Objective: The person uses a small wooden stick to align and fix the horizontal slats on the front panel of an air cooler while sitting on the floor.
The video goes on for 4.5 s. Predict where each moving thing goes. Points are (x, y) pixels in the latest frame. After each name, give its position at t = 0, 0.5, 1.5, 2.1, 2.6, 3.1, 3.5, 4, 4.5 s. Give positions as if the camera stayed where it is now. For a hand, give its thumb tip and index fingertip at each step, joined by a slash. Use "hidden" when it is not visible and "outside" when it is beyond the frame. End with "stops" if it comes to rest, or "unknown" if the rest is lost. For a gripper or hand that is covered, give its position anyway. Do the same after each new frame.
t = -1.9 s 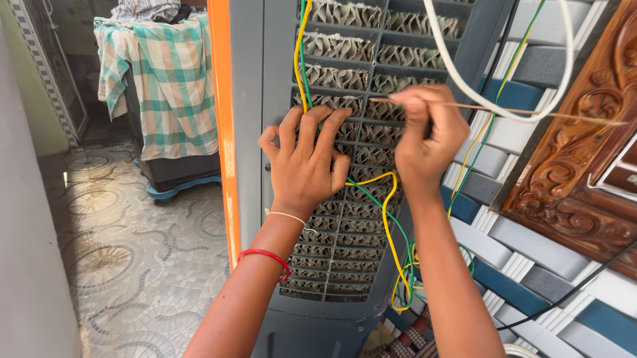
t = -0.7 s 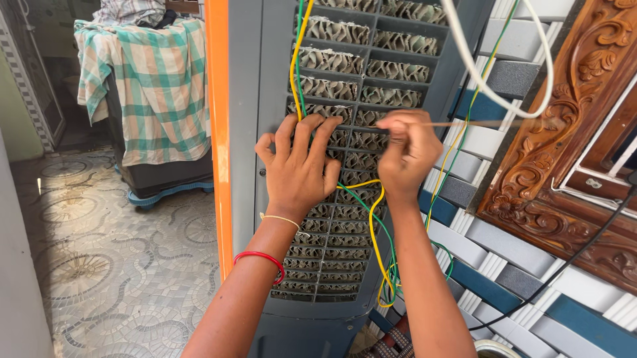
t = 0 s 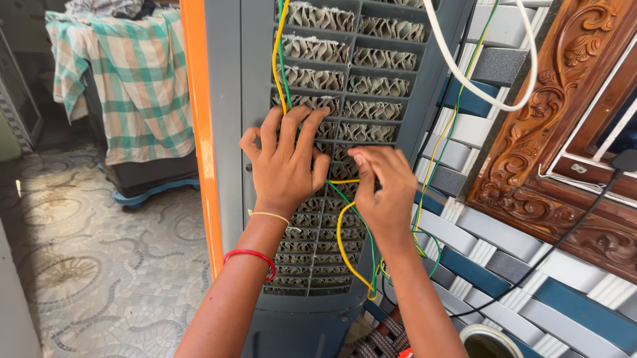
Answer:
thin wooden stick: (390, 165) (418, 161) (422, 191) (485, 143) (423, 156) (416, 91) (450, 57) (424, 49) (465, 22)
left hand: (315, 147)/(321, 111) (316, 149)/(321, 112) (315, 147)/(320, 110) (314, 147)/(319, 112) (318, 152)/(320, 116) (320, 158)/(318, 115) (316, 168)/(318, 119) (343, 74)/(332, 36) (329, 89)/(322, 43)
right hand: (358, 153)/(355, 150) (362, 158)/(353, 151) (384, 167)/(375, 159) (403, 138)/(398, 137) (370, 113)/(373, 102) (371, 57)/(363, 45) (396, 44)/(390, 36) (375, 45)/(364, 37) (395, 43)/(376, 44)

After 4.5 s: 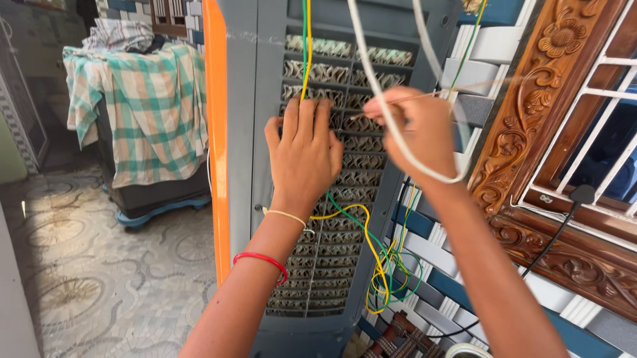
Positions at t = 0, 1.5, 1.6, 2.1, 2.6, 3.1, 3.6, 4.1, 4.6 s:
thin wooden stick: (438, 92) (351, 328) (353, 332) (362, 340) (326, 348) (325, 332) (321, 346) (312, 342) (310, 331)
left hand: (329, 135)/(324, 100) (284, 329)/(290, 304) (284, 329)/(288, 303) (287, 329)/(288, 310) (289, 329)/(283, 297) (298, 327)/(290, 295) (278, 330)/(274, 313) (296, 331)/(286, 295) (297, 327)/(286, 293)
right hand: (383, 104)/(368, 104) (327, 310)/(325, 303) (328, 312)/(324, 305) (331, 313)/(328, 304) (307, 321)/(306, 310) (304, 311)/(303, 301) (293, 332)/(290, 323) (294, 310)/(292, 295) (301, 313)/(298, 302)

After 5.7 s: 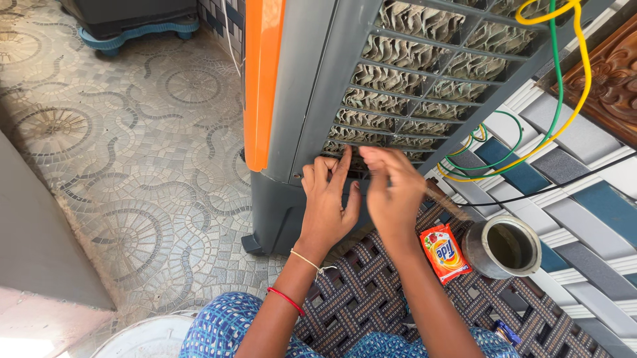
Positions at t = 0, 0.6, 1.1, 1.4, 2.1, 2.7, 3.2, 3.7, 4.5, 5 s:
thin wooden stick: (413, 181) (399, 186) (381, 208) (412, 184) (396, 222) (368, 220) (362, 213) (374, 201) (363, 202) (374, 202)
left hand: (355, 188)/(347, 147) (345, 181)/(340, 147) (357, 187)/(348, 144) (364, 185)/(347, 144) (338, 187)/(335, 184) (325, 187)/(331, 161) (321, 183)/(321, 155) (321, 183)/(319, 160) (306, 174)/(317, 160) (328, 178)/(319, 153)
right hand: (373, 154)/(368, 147) (375, 171)/(373, 159) (363, 172)/(358, 151) (373, 159)/(367, 150) (373, 206)/(365, 195) (353, 193)/(352, 175) (344, 186)/(342, 169) (348, 176)/(342, 166) (339, 178)/(334, 168) (349, 174)/(340, 166)

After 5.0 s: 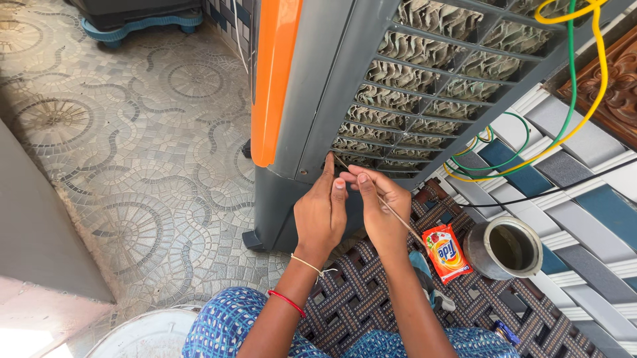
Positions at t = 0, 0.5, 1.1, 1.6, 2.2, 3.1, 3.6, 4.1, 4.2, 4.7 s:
thin wooden stick: (384, 203) (389, 203) (385, 210) (366, 202) (371, 192) (378, 202) (374, 189) (391, 193) (391, 192) (386, 191)
left hand: (339, 178)/(330, 152) (335, 177)/(331, 152) (316, 180)/(326, 173) (309, 176)/(323, 162) (315, 178)/(324, 160) (333, 180)/(327, 154) (343, 190)/(328, 161) (339, 188)/(325, 158) stops
right hand: (360, 175)/(350, 166) (361, 176)/(351, 167) (373, 199)/(361, 189) (345, 180)/(344, 165) (345, 175)/(342, 162) (347, 175)/(345, 161) (362, 175)/(353, 167) stops

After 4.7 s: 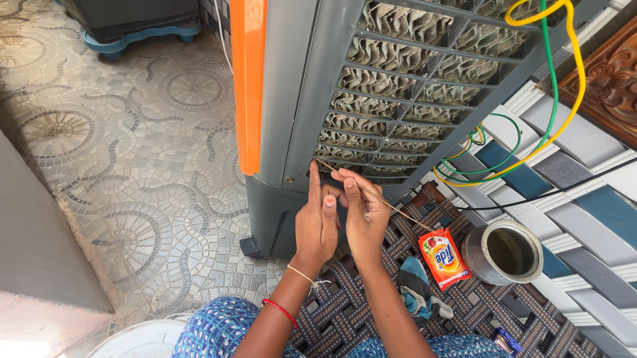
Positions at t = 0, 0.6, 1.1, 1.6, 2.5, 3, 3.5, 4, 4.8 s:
thin wooden stick: (375, 197) (379, 193) (377, 191) (378, 191) (411, 230) (405, 200) (411, 178) (423, 176) (410, 178)
left hand: (329, 195)/(311, 163) (330, 198)/(309, 164) (333, 198)/(308, 164) (331, 197)/(310, 166) (295, 189)/(287, 188) (359, 198)/(361, 168) (357, 194)/(354, 176) (355, 197)/(353, 178) (354, 200)/(359, 175)
right hand: (347, 180)/(341, 170) (350, 179)/(341, 173) (349, 178)/(342, 170) (347, 178)/(338, 172) (395, 220)/(391, 208) (397, 198)/(397, 184) (386, 172)/(383, 168) (407, 172)/(401, 170) (380, 171)/(380, 165)

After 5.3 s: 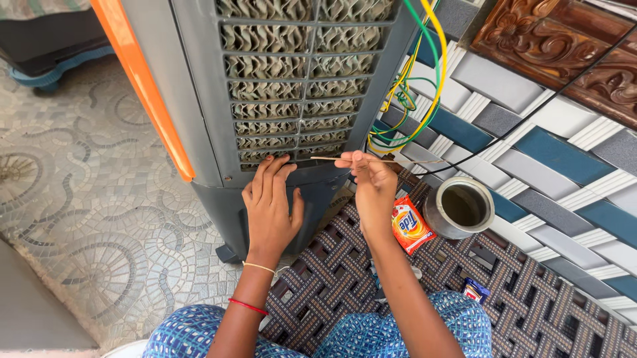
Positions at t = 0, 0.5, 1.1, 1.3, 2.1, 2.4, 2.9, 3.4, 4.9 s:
thin wooden stick: (373, 161) (357, 163) (347, 172) (337, 189) (336, 195) (340, 193) (349, 198) stops
left hand: (295, 191)/(290, 166) (312, 174)/(302, 151) (287, 191)/(281, 182) (257, 205)/(252, 197) (295, 199)/(287, 167) (291, 198)/(289, 166) (289, 197)/(287, 166) (289, 198)/(287, 166) (297, 191)/(300, 159)
right hand: (357, 152)/(344, 154) (333, 156)/(330, 152) (326, 173)/(313, 177) (319, 187)/(308, 185) (315, 174)/(311, 167) (319, 175)/(314, 164) (330, 180)/(328, 169) (328, 176)/(324, 165) (331, 176)/(325, 165)

